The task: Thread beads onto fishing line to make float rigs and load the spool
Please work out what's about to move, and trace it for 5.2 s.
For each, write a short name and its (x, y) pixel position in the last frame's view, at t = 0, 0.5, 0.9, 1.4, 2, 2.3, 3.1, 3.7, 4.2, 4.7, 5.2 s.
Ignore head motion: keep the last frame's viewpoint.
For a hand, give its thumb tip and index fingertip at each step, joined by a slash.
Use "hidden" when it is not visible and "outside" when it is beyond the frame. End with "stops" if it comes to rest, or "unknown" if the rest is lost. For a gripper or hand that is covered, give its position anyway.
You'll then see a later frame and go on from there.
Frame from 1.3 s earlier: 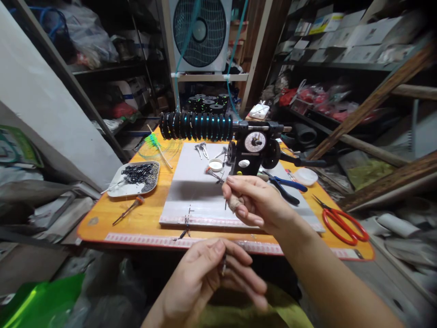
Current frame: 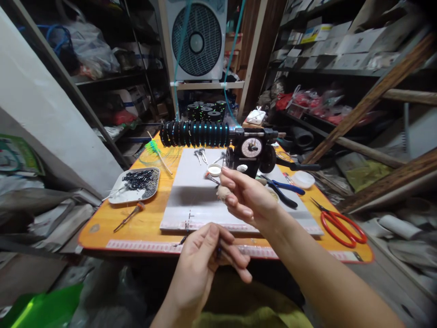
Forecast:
wooden-handled threading needle: (223, 192) (218, 217) (215, 220) (216, 223) (218, 222) (217, 228) (210, 242) (208, 243) (220, 225) (221, 212) (222, 199)
fishing line rig with black beads and fittings: (219, 248) (210, 251) (212, 241) (216, 242) (216, 253) (214, 252) (204, 255) (206, 250) (207, 248) (220, 245) (219, 262)
left hand: (219, 225)/(233, 243) (210, 238)/(218, 250) (212, 236)/(222, 251) (215, 235)/(221, 250) (212, 236)/(229, 254) (211, 252)/(222, 252) (198, 260)/(195, 264) (204, 260)/(194, 263) (206, 256)/(203, 257) (225, 196)/(226, 204) (223, 201)/(225, 213)
right hand: (221, 165)/(233, 187) (211, 215)/(206, 221) (214, 237)/(215, 239) (217, 228)/(216, 234) (220, 224)/(219, 230) (220, 227)/(219, 234) (207, 264)/(203, 260) (203, 256)/(204, 264) (216, 216)/(208, 218) (222, 222)/(236, 239) (218, 173)/(223, 191)

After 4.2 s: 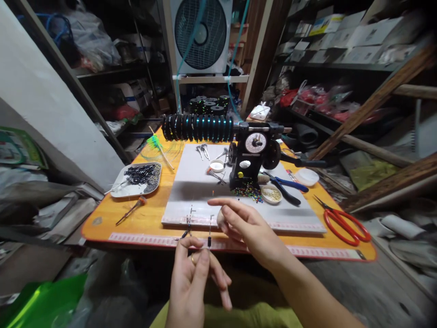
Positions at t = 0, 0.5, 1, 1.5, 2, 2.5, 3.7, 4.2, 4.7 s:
wooden-handled threading needle: (222, 220) (223, 207) (224, 193) (222, 196) (226, 195) (234, 178) (242, 195) (240, 222) (242, 223)
fishing line rig with black beads and fittings: (209, 241) (222, 239) (221, 256) (217, 224) (223, 234) (216, 235) (233, 198) (226, 223) (227, 243)
left hand: (208, 249)/(205, 250) (228, 191)/(228, 199) (226, 195)/(228, 207) (222, 204)/(219, 219) (222, 220)/(231, 233) (214, 214)/(211, 199) (232, 198)/(240, 192) (231, 227)/(257, 260) (232, 273)/(266, 311)
right hand: (218, 211)/(210, 213) (224, 216)/(238, 234) (221, 167)/(226, 185) (216, 169)/(225, 187) (221, 168)/(227, 186) (230, 161)/(223, 155) (237, 181)/(237, 201) (233, 193)/(236, 214) (235, 196)/(240, 215)

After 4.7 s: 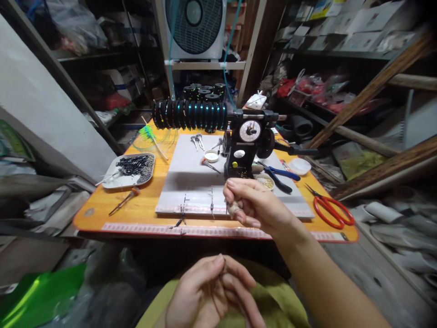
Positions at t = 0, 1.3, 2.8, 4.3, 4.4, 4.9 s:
wooden-handled threading needle: (233, 209) hidden (228, 187) (243, 189) (245, 185) (242, 179)
fishing line rig with black beads and fittings: (218, 228) (214, 227) (214, 224) (215, 217) (216, 213) (232, 187)
left hand: (224, 255)/(253, 287) (219, 192)/(233, 202) (217, 249)/(230, 268) (217, 226)/(216, 207) (221, 218)/(221, 199) (235, 186)/(238, 195)
right hand: (226, 183)/(232, 202) (225, 182)/(210, 188) (227, 163)/(235, 184) (232, 161)/(219, 183) (232, 162)/(218, 183) (236, 150)/(232, 176)

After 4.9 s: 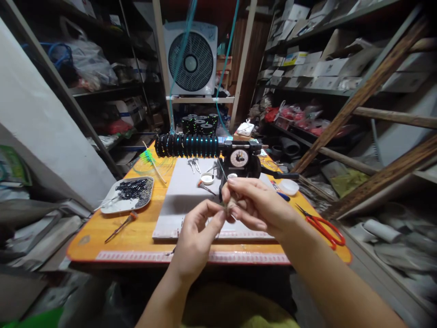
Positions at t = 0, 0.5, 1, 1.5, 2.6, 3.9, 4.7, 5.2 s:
wooden-handled threading needle: (231, 205) (224, 205) (224, 207) (226, 221) (220, 261) hidden (228, 188) (224, 190)
fishing line rig with black beads and fittings: (224, 211) (207, 231) (209, 239) (209, 239) (208, 244) (195, 243) (220, 197) (220, 240)
left hand: (227, 211)/(230, 219) (225, 247)/(226, 262) (222, 266)/(228, 280) (217, 261)/(228, 266) (216, 267)/(222, 277) (203, 260)/(185, 235) (222, 192)/(225, 212) (218, 226)/(228, 246)
right hand: (226, 180)/(223, 202) (216, 182)/(220, 201) (219, 182)/(219, 202) (219, 198)/(210, 208) (214, 235)/(206, 255) (212, 170)/(210, 174) (217, 171)/(214, 180) (219, 177)/(217, 184)

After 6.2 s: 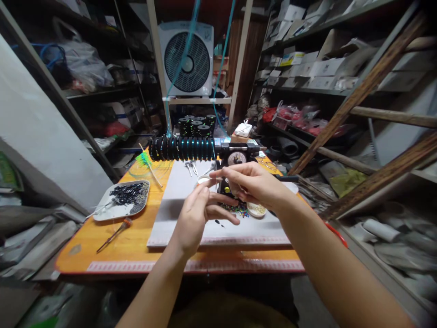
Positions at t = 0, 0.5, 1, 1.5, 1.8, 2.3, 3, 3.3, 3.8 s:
wooden-handled threading needle: (234, 188) (230, 175) (217, 174) (218, 176) (218, 177) (219, 177) (230, 159) hidden hidden
fishing line rig with black beads and fittings: (217, 219) (212, 216) (208, 240) (210, 252) (211, 247) (213, 261) (216, 214) (219, 179) (209, 206)
left hand: (211, 188)/(220, 181) (219, 174)/(225, 188) (218, 204)/(225, 224) (217, 227)/(226, 245) (212, 234)/(224, 254) (211, 243)/(226, 260) (216, 209)/(228, 195) (219, 178)/(220, 168) (216, 165)/(225, 170)
right hand: (222, 169)/(212, 177) (221, 157)/(208, 166) (212, 151)/(213, 167) (213, 155)/(215, 169) (213, 155)/(214, 170) (214, 155)/(218, 170) (219, 139)/(218, 158) (217, 149)/(211, 164) (223, 157)/(212, 163)

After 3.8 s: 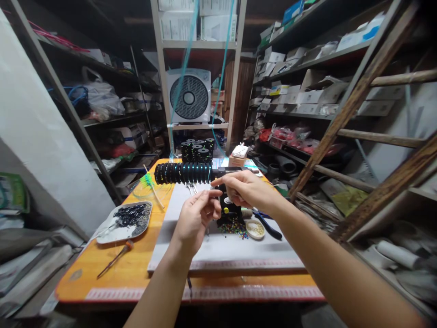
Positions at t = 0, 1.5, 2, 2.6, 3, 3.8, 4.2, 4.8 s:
wooden-handled threading needle: hidden (218, 200) (219, 214) (219, 216) (218, 223) hidden hidden hidden
fishing line rig with black beads and fittings: (208, 228) (217, 260) (212, 257) (213, 272) (215, 275) (217, 248) (190, 265) (190, 265)
left hand: (213, 190)/(221, 194) (221, 248)/(235, 261) (214, 233)/(214, 244) (214, 240)/(218, 243) (214, 258)/(219, 251) (217, 284)/(210, 257) (175, 247)/(171, 237) (164, 175)/(166, 168)
right hand: (220, 182)/(211, 187) (211, 182)/(211, 195) (209, 194)/(213, 209) (210, 198)/(210, 213) (209, 205)/(210, 219) (188, 165)/(194, 167) unknown

